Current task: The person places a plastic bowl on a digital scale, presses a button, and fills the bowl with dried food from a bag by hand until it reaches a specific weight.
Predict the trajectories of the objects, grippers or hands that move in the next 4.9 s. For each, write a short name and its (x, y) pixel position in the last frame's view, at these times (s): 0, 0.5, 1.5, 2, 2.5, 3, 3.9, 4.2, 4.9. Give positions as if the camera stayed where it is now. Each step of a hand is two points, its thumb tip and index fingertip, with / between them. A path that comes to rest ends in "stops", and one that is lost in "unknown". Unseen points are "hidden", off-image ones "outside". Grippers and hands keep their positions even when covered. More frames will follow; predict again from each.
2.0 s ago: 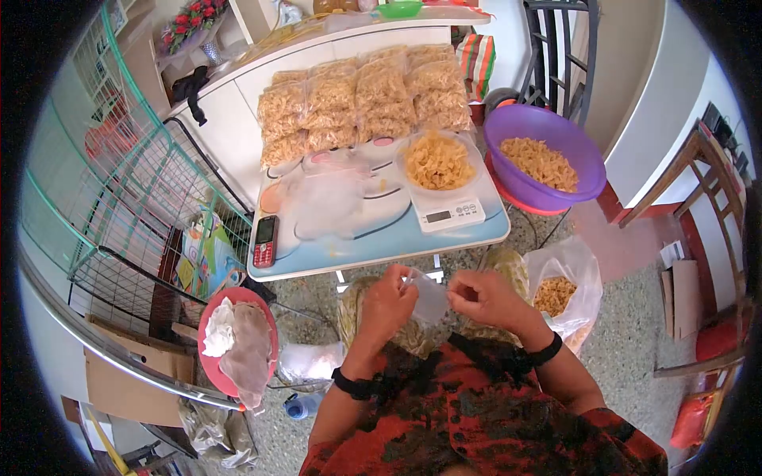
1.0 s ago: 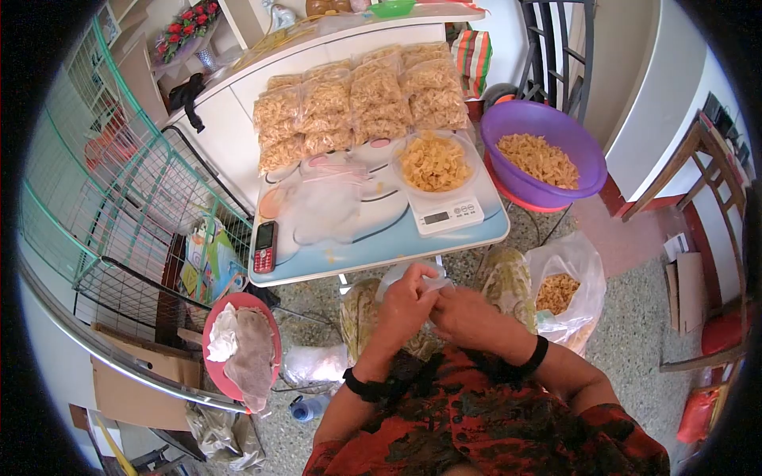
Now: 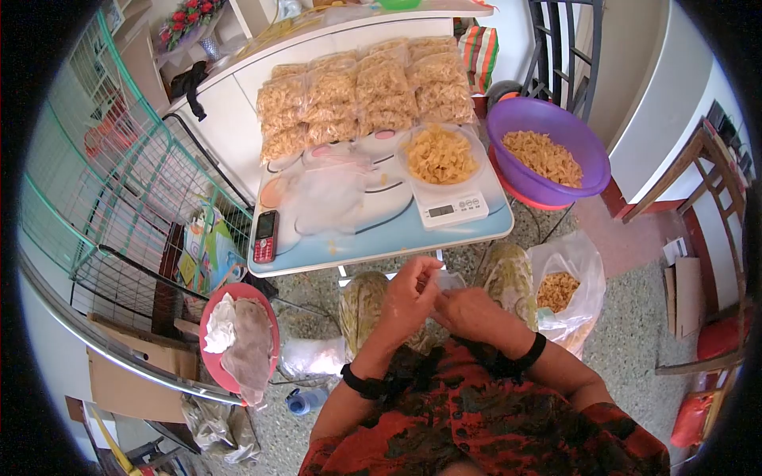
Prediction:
clear plastic zip bag: (446, 283) (450, 286) (452, 275) (448, 283) (423, 286) (432, 285) (423, 274) (436, 279) (441, 299)
left hand: (435, 277)/(434, 266) (439, 282)/(438, 274) (445, 283)/(432, 275) (440, 278)/(435, 281) (406, 270)/(405, 272) (423, 275)/(418, 271) (407, 265)/(403, 267) (436, 296)/(428, 288) (433, 291)/(426, 286)
right hand: (434, 315)/(442, 303) (432, 314)/(444, 298) (433, 309)/(439, 297) (437, 319)/(439, 302) (433, 316)/(431, 304) (431, 328)/(429, 322) (438, 303)/(447, 290) (449, 284)/(451, 278) (452, 285)/(451, 273)

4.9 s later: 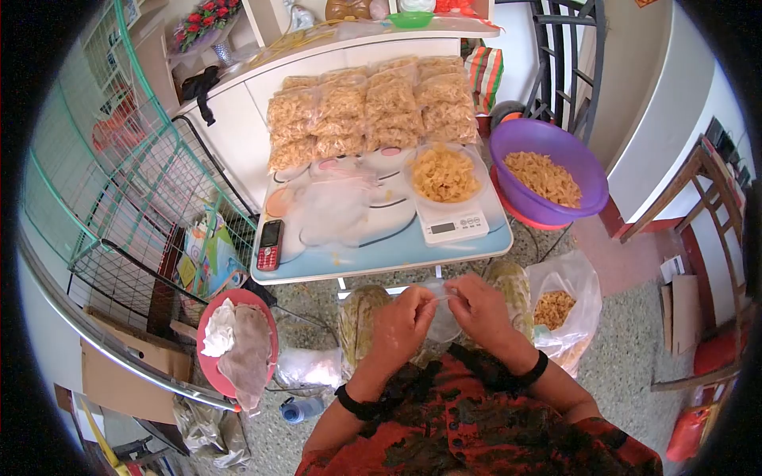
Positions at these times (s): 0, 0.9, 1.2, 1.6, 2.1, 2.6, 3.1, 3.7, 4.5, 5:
clear plastic zip bag: (441, 312) (428, 287) (426, 287) (431, 297) (427, 304) (390, 267) (349, 204) (355, 207) (357, 215) (322, 191)
left hand: (434, 304)/(427, 299) (418, 282)/(412, 284) (425, 285)/(416, 286) (431, 296)/(423, 288) (417, 279)/(412, 283) (354, 249)/(355, 256) (334, 211)/(329, 212) (329, 204)/(329, 210) (328, 219)/(326, 225) (311, 199)/(308, 204)
right hand: (452, 299)/(451, 287) (433, 325)/(427, 310) (436, 323)/(431, 310) (431, 327)/(429, 311) (435, 338)/(433, 331) (493, 249)/(493, 236) (502, 208)/(500, 198) stops

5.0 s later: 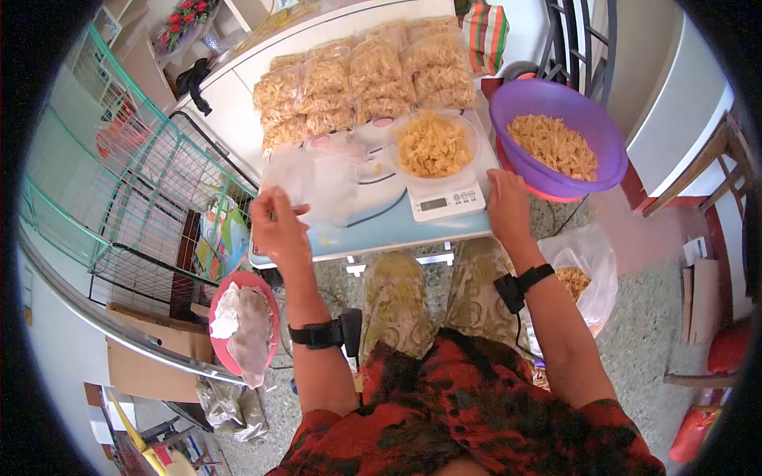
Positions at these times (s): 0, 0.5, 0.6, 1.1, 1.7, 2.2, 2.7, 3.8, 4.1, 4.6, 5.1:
clear plastic zip bag: (293, 178) (340, 147) (341, 142) (350, 135) (348, 147) (359, 145) (356, 145) (360, 141) (357, 142) stops
handful of dried yellow food strips: hidden hidden hidden hidden hidden hidden hidden (437, 98) (433, 98) (418, 122) (417, 131)
left hand: (281, 189)/(280, 192) (327, 150)/(331, 157) (327, 142)/(332, 150) (329, 143)/(338, 144) (324, 153)/(327, 149) (330, 150)/(340, 147) (324, 150)/(332, 145) (334, 146)/(339, 140) (332, 147)/(337, 140) stops
right hand: (498, 185)/(494, 173) (493, 183)/(489, 175) (491, 184)/(489, 174) (492, 184)/(489, 176) (495, 187)/(491, 177) (467, 141)/(464, 126) (418, 153)/(400, 129) (446, 96)/(441, 95) (443, 96)/(439, 95) (430, 125)/(419, 111) (424, 143)/(419, 121)

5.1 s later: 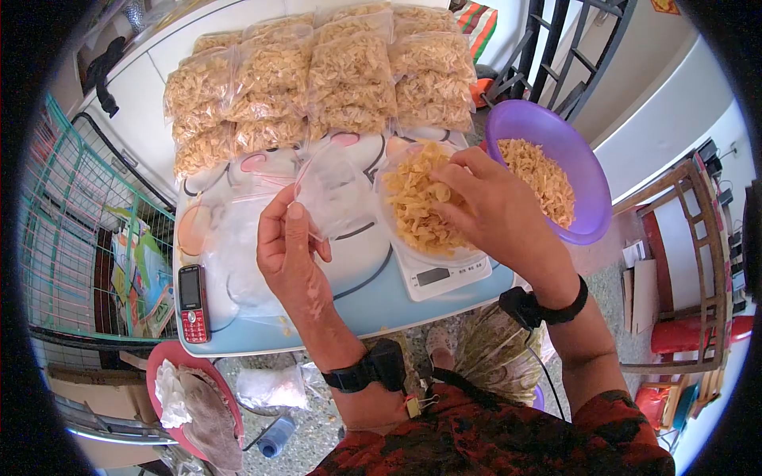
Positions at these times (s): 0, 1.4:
handful of dried yellow food strips: (439, 187) (383, 179)
right hand: (449, 207)/(444, 173) (392, 187)/(380, 156)

